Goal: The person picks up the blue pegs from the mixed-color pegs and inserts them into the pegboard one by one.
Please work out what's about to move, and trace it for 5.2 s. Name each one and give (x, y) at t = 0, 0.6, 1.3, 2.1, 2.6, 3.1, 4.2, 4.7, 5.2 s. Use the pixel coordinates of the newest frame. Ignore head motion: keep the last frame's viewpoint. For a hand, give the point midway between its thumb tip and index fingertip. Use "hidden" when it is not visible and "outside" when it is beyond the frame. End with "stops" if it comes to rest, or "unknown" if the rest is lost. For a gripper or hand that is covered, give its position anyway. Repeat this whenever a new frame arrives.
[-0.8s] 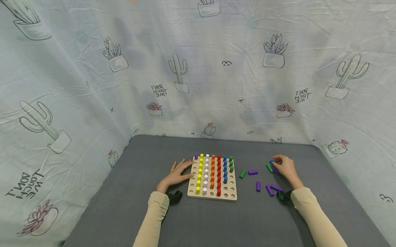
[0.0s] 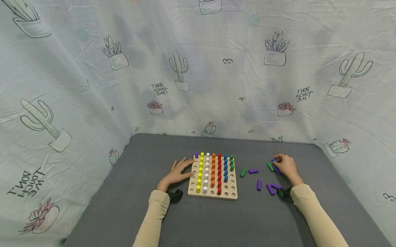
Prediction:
blue peg: (273, 161) (274, 158) (272, 156) (266, 158) (260, 160) (255, 162) (245, 167) (241, 170) (237, 173)
right hand: (274, 160) (274, 159) (271, 157) (264, 159) (257, 161) (252, 163) (243, 169) (238, 172) (234, 176)

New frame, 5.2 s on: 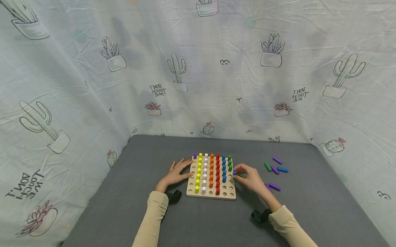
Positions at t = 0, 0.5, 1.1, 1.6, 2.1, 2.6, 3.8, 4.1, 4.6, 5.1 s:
blue peg: (235, 173) (232, 175) (229, 177) (227, 179) (225, 182) (225, 183) stops
right hand: (232, 175) (230, 177) (226, 180) (224, 182) (222, 185) (223, 185) (228, 183) (232, 180) (237, 179) (241, 179)

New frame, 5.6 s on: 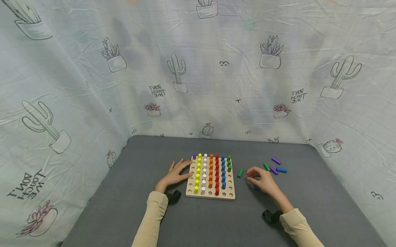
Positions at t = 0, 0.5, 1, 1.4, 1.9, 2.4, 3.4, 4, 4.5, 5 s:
right hand: (246, 177) (252, 176) (256, 174) (260, 172) (266, 171) (273, 169) (280, 168) stops

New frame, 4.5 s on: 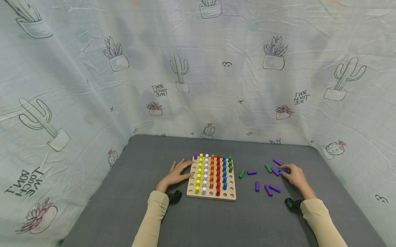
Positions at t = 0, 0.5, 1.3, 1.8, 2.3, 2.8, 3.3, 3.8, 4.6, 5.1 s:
blue peg: (282, 170) (283, 170) (279, 165) (274, 163) (270, 163) (266, 164) (262, 166) (257, 167) (250, 170) (248, 171)
right hand: (280, 171) (282, 171) (278, 166) (273, 166) (269, 165) (265, 166) (260, 167) (255, 169) (248, 172) (246, 173)

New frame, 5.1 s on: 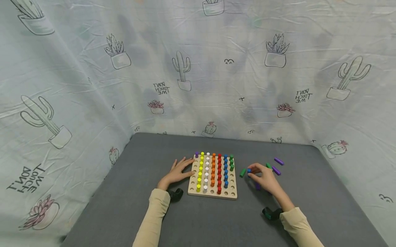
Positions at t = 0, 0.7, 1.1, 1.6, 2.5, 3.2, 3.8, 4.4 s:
blue peg: (249, 171) (244, 174) (241, 177) (239, 179) (233, 184) (228, 187) stops
right hand: (247, 173) (242, 176) (239, 179) (236, 182) (230, 187) (225, 191) stops

